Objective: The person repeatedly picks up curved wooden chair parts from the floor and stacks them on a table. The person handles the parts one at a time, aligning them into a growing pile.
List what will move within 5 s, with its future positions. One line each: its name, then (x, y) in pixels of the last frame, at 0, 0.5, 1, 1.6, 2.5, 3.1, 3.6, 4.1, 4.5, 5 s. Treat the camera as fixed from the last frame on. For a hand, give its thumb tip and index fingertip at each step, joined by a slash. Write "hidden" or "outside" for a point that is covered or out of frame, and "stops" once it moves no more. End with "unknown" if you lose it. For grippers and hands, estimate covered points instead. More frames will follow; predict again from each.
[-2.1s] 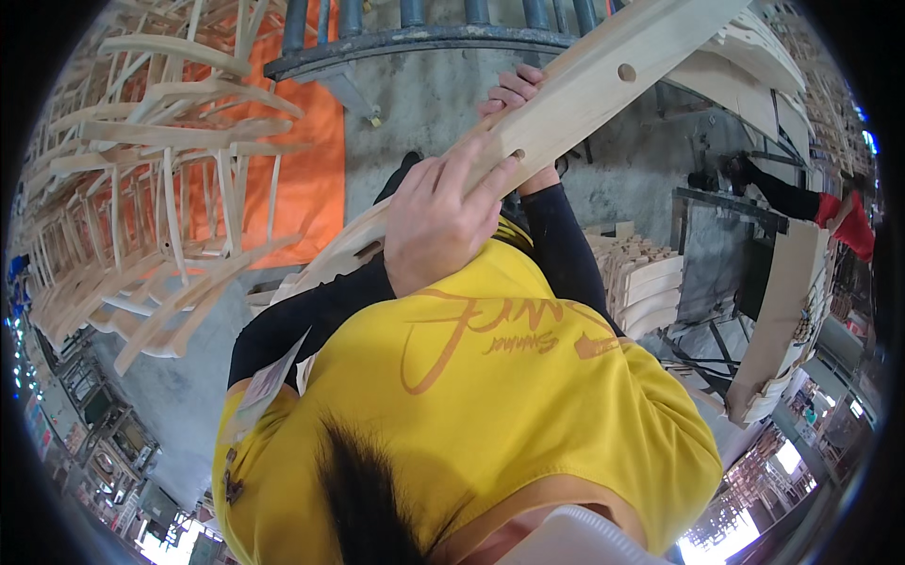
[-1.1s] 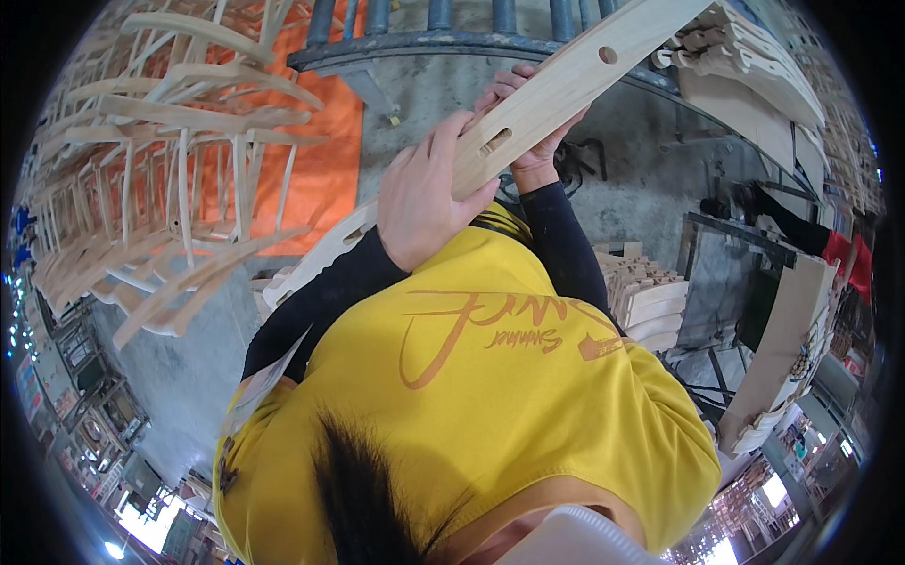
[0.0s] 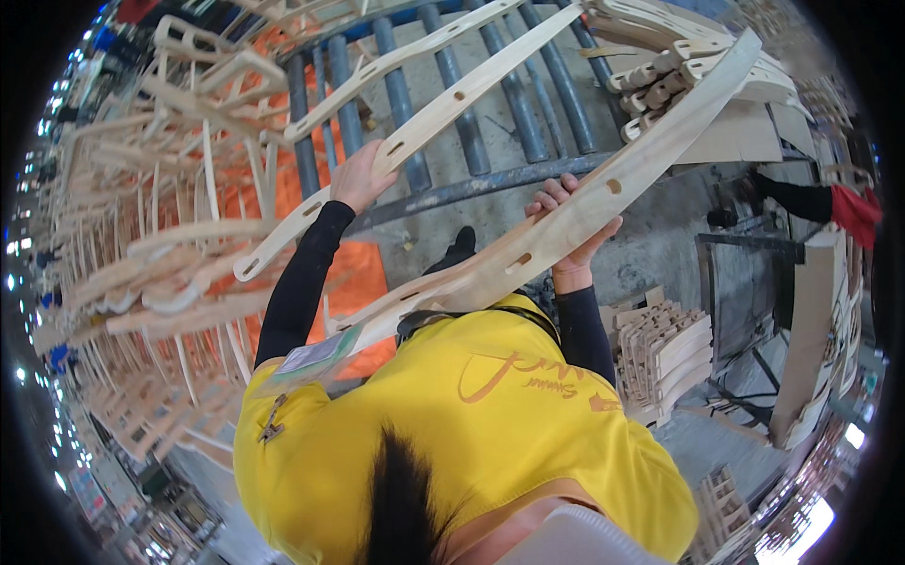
curved wooden chair leg: (413, 134) (426, 100) (421, 93) stops
pair of curved wooden chair legs: (534, 247) (534, 222) (555, 156) (565, 66) (705, 29) (690, 31) (683, 25) stops
left hand: (394, 173)/(384, 146) (412, 115)/(405, 96) (497, 219)/(515, 178) (506, 146)/(508, 115) (702, 33)/(696, 27) (712, 41)/(700, 41) (690, 36)/(690, 32) (652, 34)/(655, 20) (655, 31)/(659, 18) (666, 30)/(669, 5)
right hand: (626, 225)/(573, 186) (621, 214)/(578, 173) (583, 158)/(547, 138) (595, 90)/(565, 81) (699, 123)/(713, 123) stops

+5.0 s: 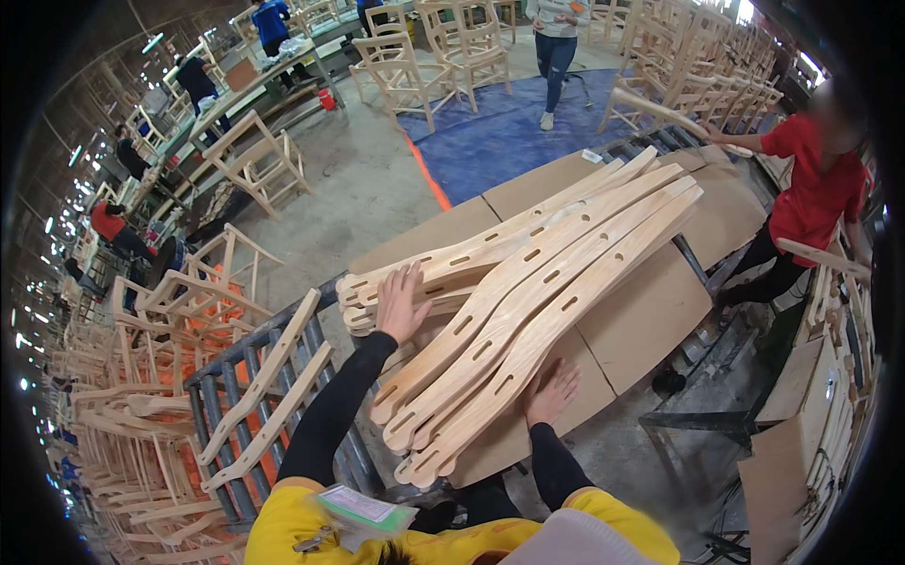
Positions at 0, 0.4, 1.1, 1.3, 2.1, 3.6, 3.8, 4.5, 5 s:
left hand: (428, 303)/(417, 261) (449, 392)/(428, 347) (455, 393)/(431, 351) stops

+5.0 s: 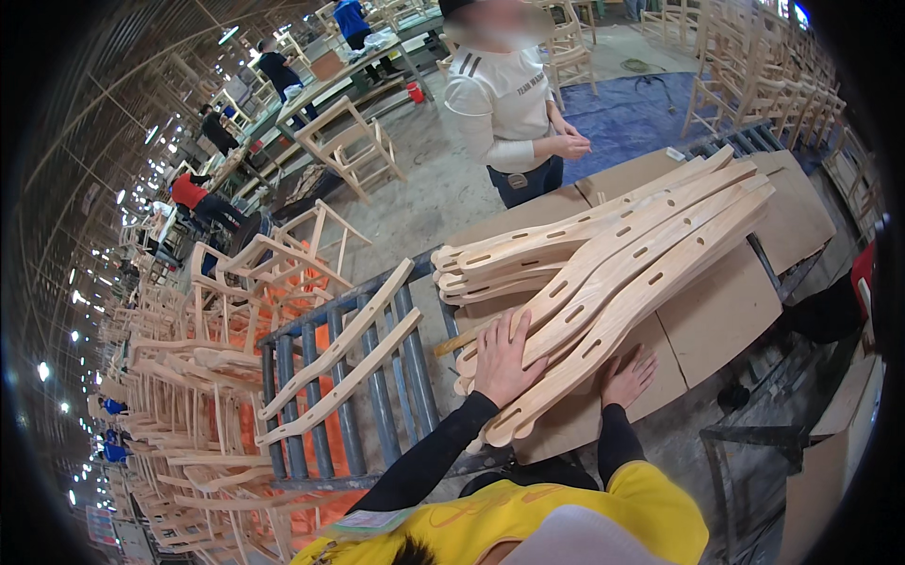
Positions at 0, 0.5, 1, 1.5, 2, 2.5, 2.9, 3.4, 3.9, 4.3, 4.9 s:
right hand: (621, 358)/(646, 345) (621, 359)/(645, 345) (623, 357)/(646, 344) (621, 357)/(646, 345) (645, 330)/(657, 329) (652, 266)/(685, 276) (654, 263)/(685, 270) (651, 281)/(662, 279) (591, 411)/(606, 388) stops

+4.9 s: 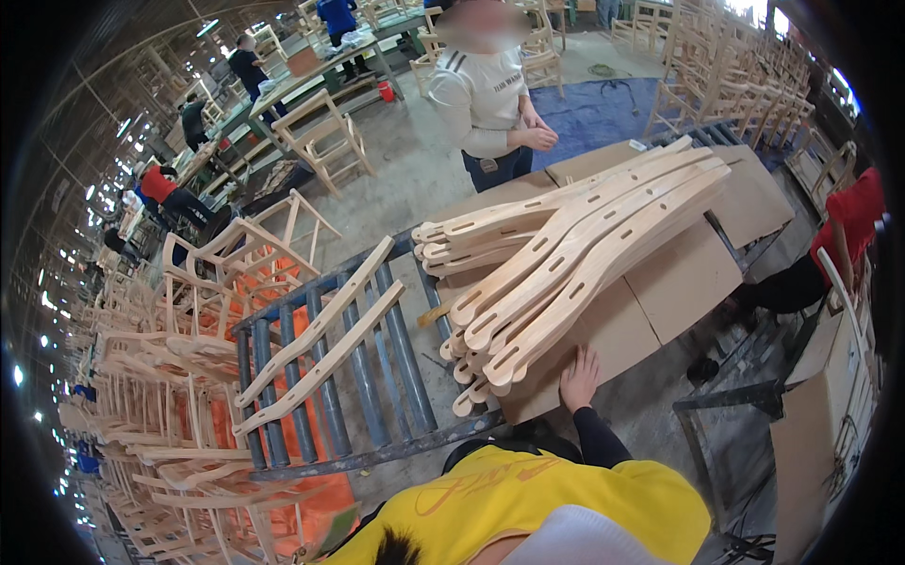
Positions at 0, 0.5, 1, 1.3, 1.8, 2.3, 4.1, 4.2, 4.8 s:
left hand: (450, 478)/(448, 471) (445, 474)/(445, 462) (466, 436)/(468, 427) (466, 435)/(468, 426) (446, 447)/(449, 439) (501, 416)/(512, 405) (539, 329)/(533, 312) (540, 329)/(534, 312) (510, 373)/(509, 347)

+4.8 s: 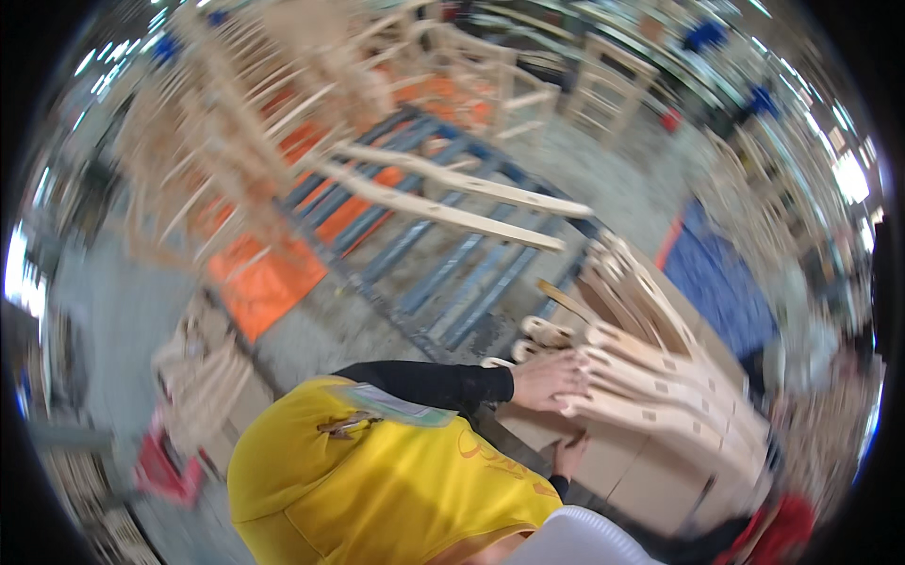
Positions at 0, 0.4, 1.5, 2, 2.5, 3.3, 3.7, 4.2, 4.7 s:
bundle of curved wooden chair legs: hidden (211, 404) (211, 404) (211, 404) (220, 397) (210, 407) (204, 408) (188, 408) (241, 411)
left hand: (565, 404)/(586, 390) (339, 378)/(337, 377) (273, 411)/(279, 414) (231, 383)/(236, 386) (240, 368)/(248, 388) (231, 371)/(239, 390) (227, 349)/(233, 377) (226, 308)/(236, 333) (231, 346)/(252, 368)
right hand: (563, 441)/(590, 431) (529, 411)/(536, 403) (230, 324)/(236, 323) (226, 356)/(229, 354) (227, 376)/(237, 369) (209, 391)/(227, 397) (214, 399)/(230, 405) unknown

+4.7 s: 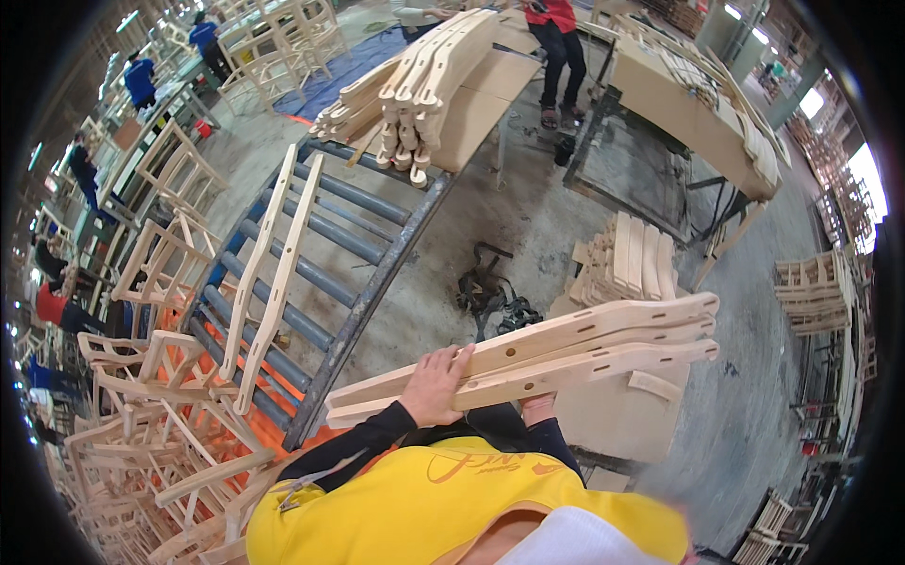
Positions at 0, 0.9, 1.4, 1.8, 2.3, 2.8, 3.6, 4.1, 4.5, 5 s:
bundle of curved wooden chair legs: (530, 362) (467, 154) (457, 116) (492, 68) (503, 3) outside (454, 13) (457, 17) (459, 12) (462, 10)
left hand: (461, 408)/(471, 346) (434, 218)/(422, 178) (434, 162)/(426, 141) (485, 102)/(462, 91) (499, 52)/(469, 46) (467, 34)/(455, 45) (457, 39)/(456, 46) (453, 40)/(453, 45) (451, 46)/(452, 50) (448, 46)/(451, 51)

